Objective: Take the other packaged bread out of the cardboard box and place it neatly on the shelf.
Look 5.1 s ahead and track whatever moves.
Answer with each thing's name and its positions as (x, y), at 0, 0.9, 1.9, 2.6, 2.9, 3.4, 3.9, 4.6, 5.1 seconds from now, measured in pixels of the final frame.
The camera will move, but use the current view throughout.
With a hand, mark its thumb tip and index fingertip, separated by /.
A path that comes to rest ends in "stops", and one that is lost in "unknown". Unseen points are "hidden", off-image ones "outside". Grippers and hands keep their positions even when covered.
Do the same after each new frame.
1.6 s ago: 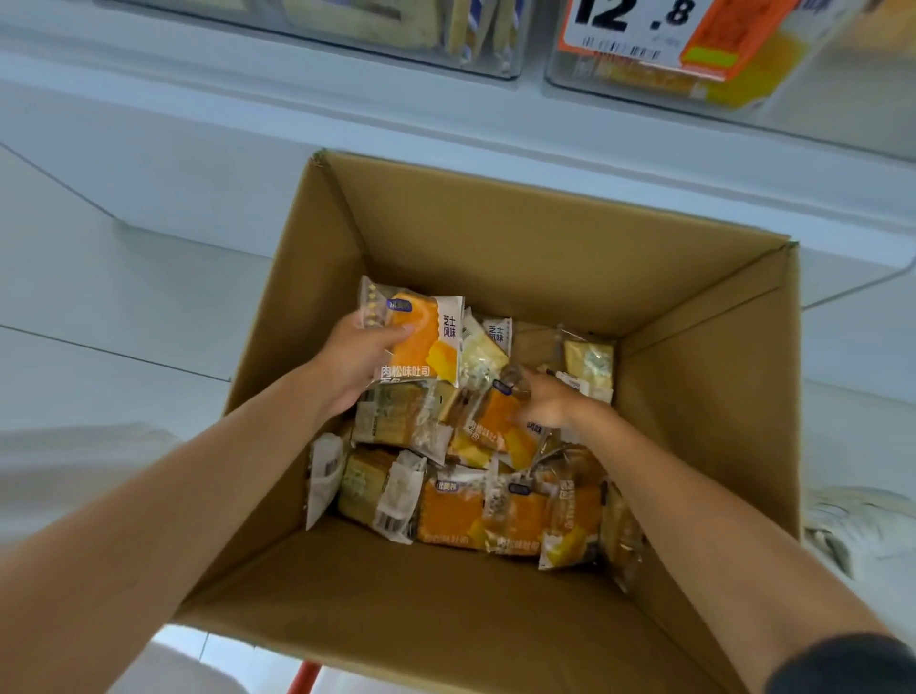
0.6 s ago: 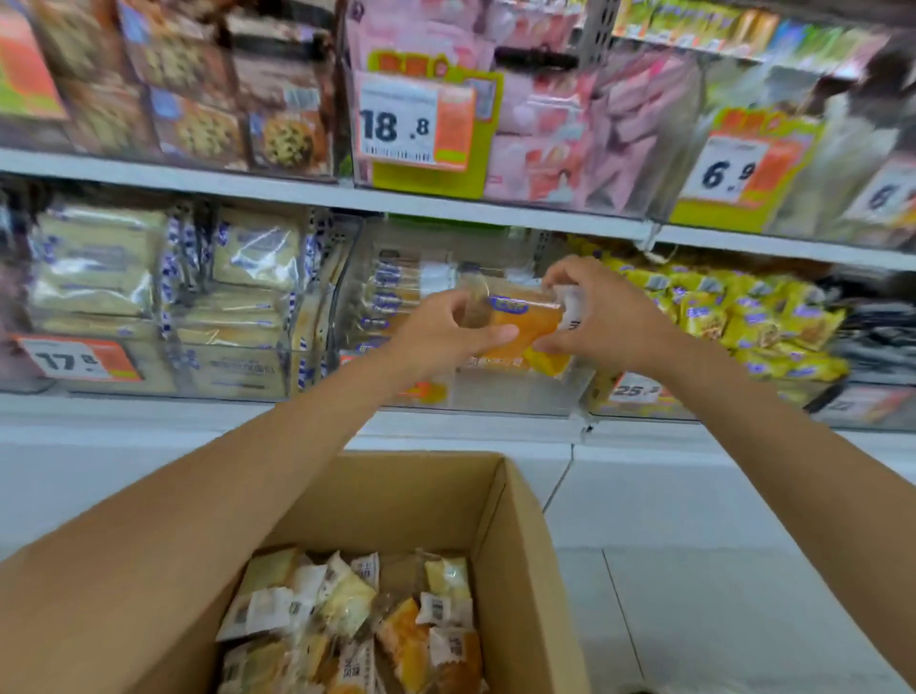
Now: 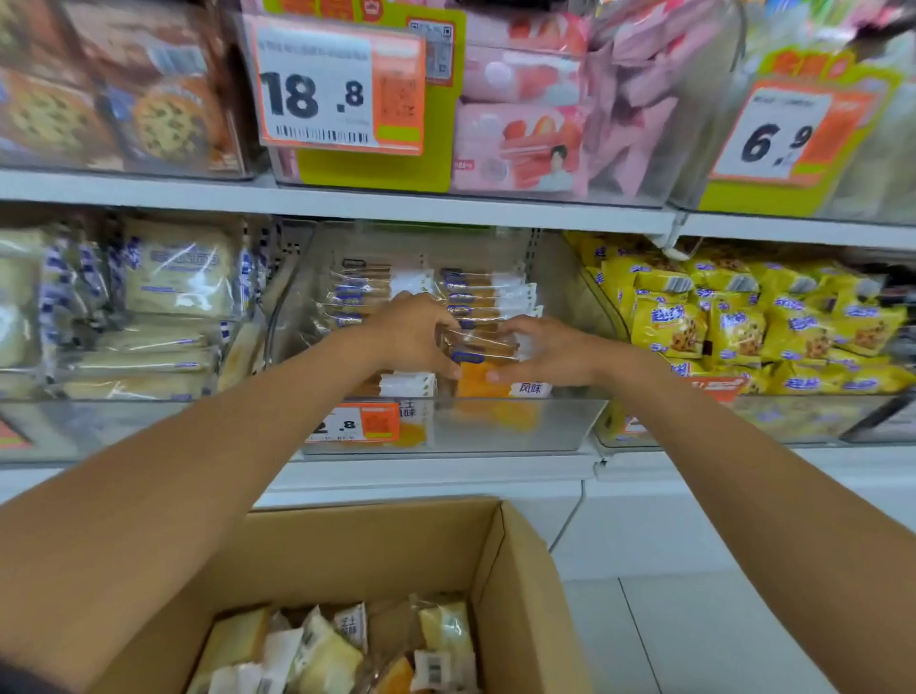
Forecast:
orange packaged bread: (494, 369) (506, 395) (506, 395) (506, 395) (506, 395) (506, 395) (506, 395) (506, 395) hidden
orange packaged bread: (326, 658) (326, 658) (325, 674) (274, 687) outside outside (259, 638) hidden hidden
orange packaged bread: outside outside outside outside outside outside (342, 649) (515, 314) (525, 365)
left hand: (467, 375)/(465, 335) (390, 463)/(373, 488) outside/(307, 654) (256, 682)/(256, 681) (217, 689)/(211, 688) outside/(210, 692) (272, 604)/(293, 620) (530, 347)/(514, 312) (464, 355)/(466, 348)
right hand: (481, 391)/(491, 339) (440, 453)/(434, 460) (327, 665)/(338, 670) (341, 665)/(337, 647) outside outside (366, 623)/(367, 588) (520, 370)/(545, 304) (532, 387)/(549, 340)

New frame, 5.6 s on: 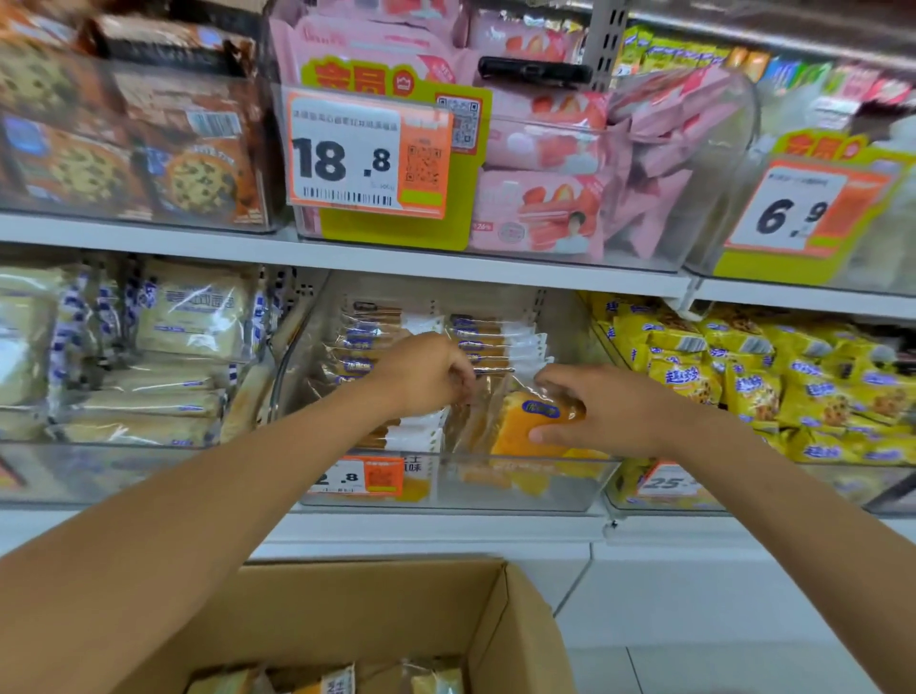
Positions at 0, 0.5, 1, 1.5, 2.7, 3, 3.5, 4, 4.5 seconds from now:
orange packaged bread: (537, 425) (507, 455) (495, 470) stops
left hand: (463, 388)/(474, 396) (461, 350)/(473, 356) (496, 414)/(501, 394) (481, 423)/(499, 390) (419, 409)/(419, 399) (302, 615)/(279, 654) outside outside outside
right hand: (525, 434)/(541, 402) (491, 408)/(481, 418) (504, 397)/(505, 359) (507, 413)/(513, 385) (482, 408)/(486, 369) (390, 619)/(383, 604) outside outside outside

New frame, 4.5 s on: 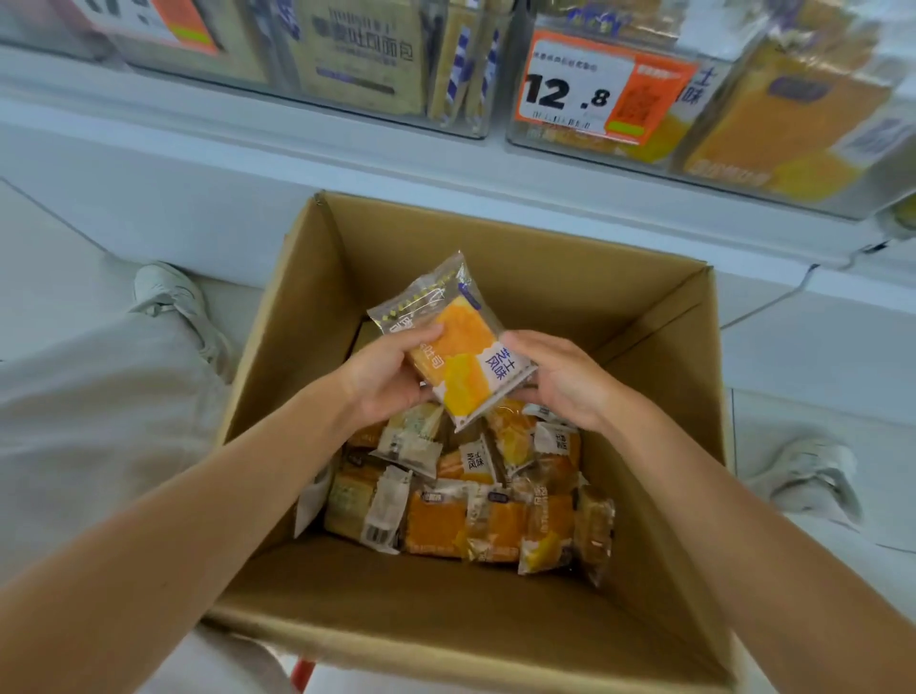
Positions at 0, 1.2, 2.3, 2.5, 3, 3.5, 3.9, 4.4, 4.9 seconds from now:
orange packaged bread: (455, 343) (396, 363) hidden hidden hidden hidden hidden hidden hidden
orange packaged bread: (437, 521) (455, 483) (583, 273) (696, 206) outside outside outside outside hidden
left hand: (446, 330)/(462, 324) (385, 360)/(382, 344) (557, 268)/(549, 229) (658, 184)/(646, 157) outside (831, 13)/outside (827, 26)/outside (827, 29)/outside (818, 39)/outside
right hand: (499, 343)/(485, 346) (461, 452)/(460, 465) (586, 210)/(573, 149) (662, 195)/(663, 98) outside outside outside outside outside

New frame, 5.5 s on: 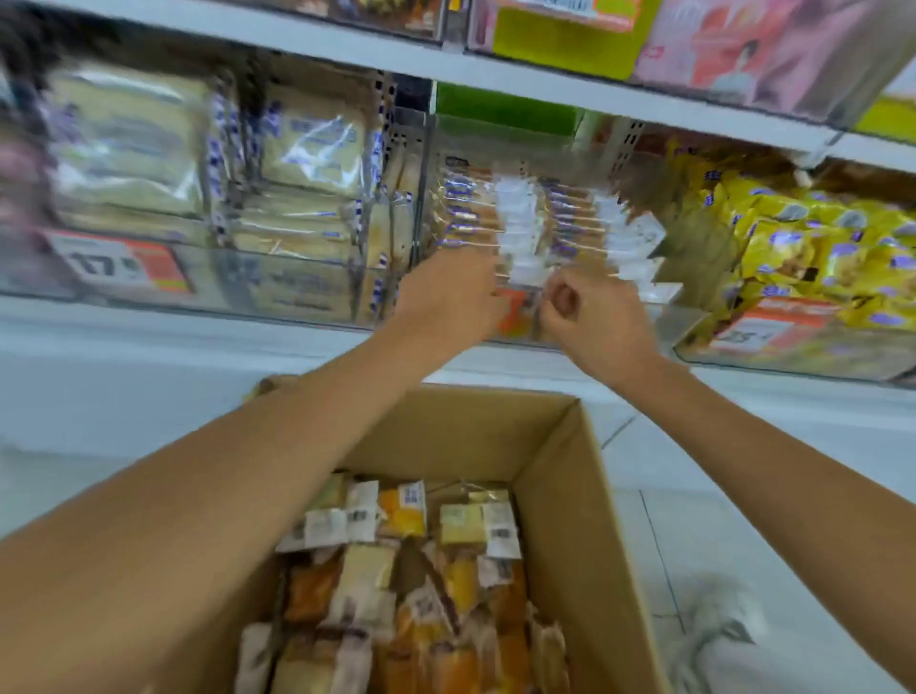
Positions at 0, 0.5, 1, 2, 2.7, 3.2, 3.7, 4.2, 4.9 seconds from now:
orange packaged bread: (422, 615) (422, 615) (425, 604) (356, 491) hidden hidden hidden hidden hidden
orange packaged bread: (478, 525) (478, 525) (478, 525) (452, 506) (531, 418) (704, 240) (710, 221) (713, 237) hidden
left hand: (499, 292)/(485, 294) (341, 533)/(339, 546) (344, 560)/(343, 555) (356, 500)/(348, 486) (518, 410)/(516, 392) (598, 230)/(588, 222) (602, 264)/(598, 226) (600, 270)/(597, 228) (601, 272)/(597, 228)
right hand: (547, 302)/(548, 306) (449, 604)/(440, 588) (431, 603)/(425, 590) (460, 495)/(468, 510) (508, 422)/(514, 384) (664, 237)/(697, 234) (677, 228)/(727, 176) (695, 248)/(734, 203) (611, 236)/(636, 215)

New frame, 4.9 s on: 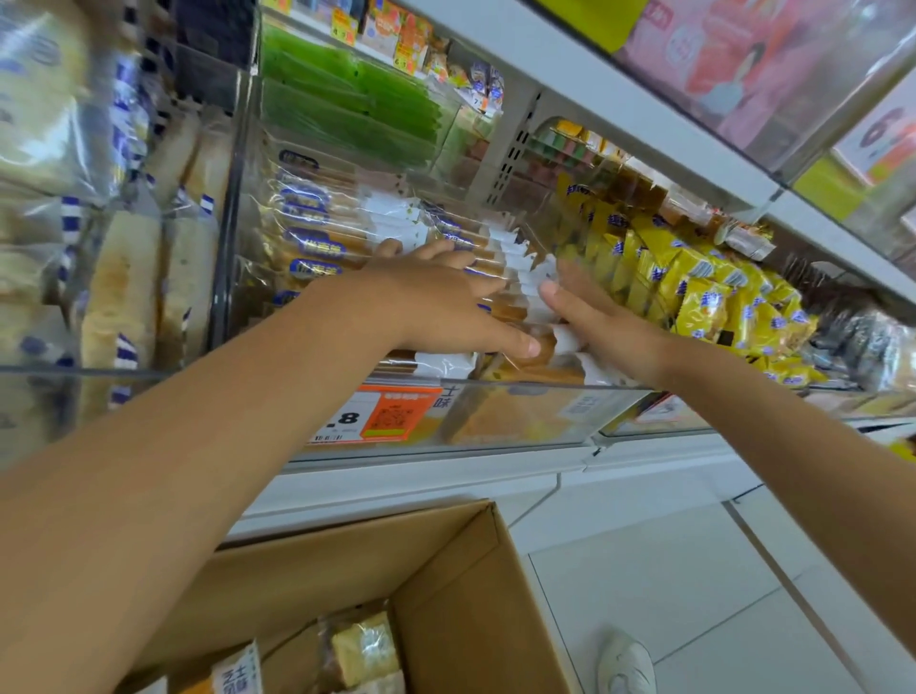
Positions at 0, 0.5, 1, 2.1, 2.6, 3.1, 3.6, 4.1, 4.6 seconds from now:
orange packaged bread: (365, 651) (365, 651) (365, 651) (337, 674) outside outside outside hidden hidden
orange packaged bread: outside outside outside outside outside outside outside outside (458, 292)
left hand: (537, 348)/(508, 279) (533, 338)/(488, 278) outside outside outside outside outside outside/(278, 668) (268, 117)/(225, 148)
right hand: (536, 294)/(545, 263) (534, 298)/(538, 274) (368, 693)/outside outside/(322, 688) outside/(299, 692) outside (276, 669)/(281, 691) outside/(334, 643) (476, 290)/(449, 276)

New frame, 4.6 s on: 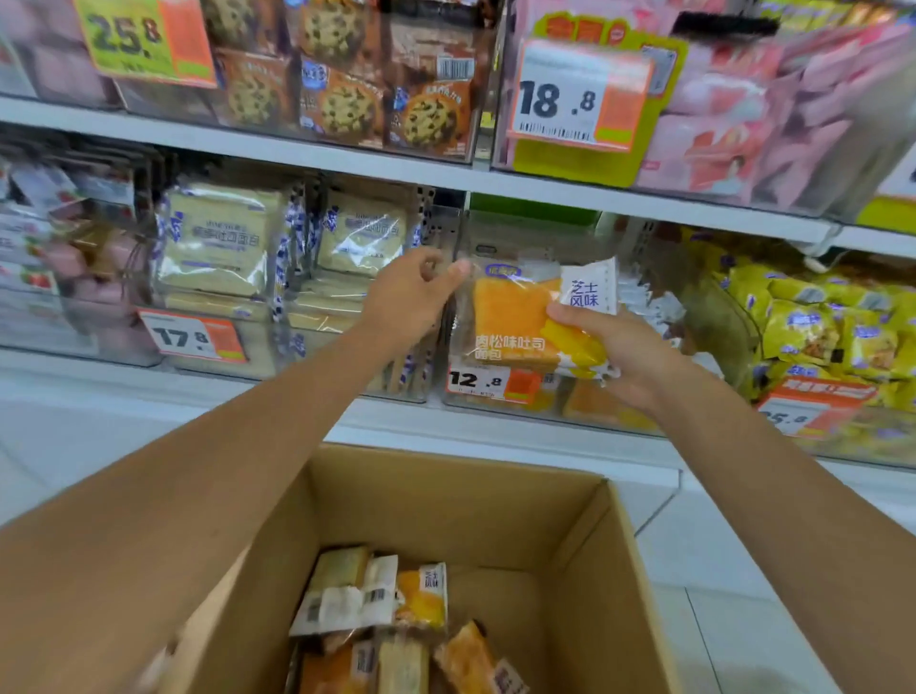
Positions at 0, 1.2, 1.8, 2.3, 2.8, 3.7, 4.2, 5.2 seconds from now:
orange packaged bread: (541, 318) (509, 233) (498, 236) (506, 238) stops
orange packaged bread: (477, 664) (477, 664) (477, 664) (477, 664) (477, 664) (375, 646) (364, 644) hidden
orange packaged bread: outside outside outside outside outside outside outside (513, 370)
left hand: (465, 255)/(450, 264) (464, 257)/(459, 243) (464, 261)/(460, 246) (454, 319)/(438, 327) (390, 576)/(386, 579) (374, 646)/(356, 632) (365, 643)/(347, 624) (477, 356)/(450, 355)
right hand: (548, 316)/(546, 312) (499, 245)/(537, 187) (497, 254)/(508, 197) (514, 304)/(516, 302) (480, 632)/(483, 624) (466, 676)/(461, 636) outside (521, 371)/(518, 359)

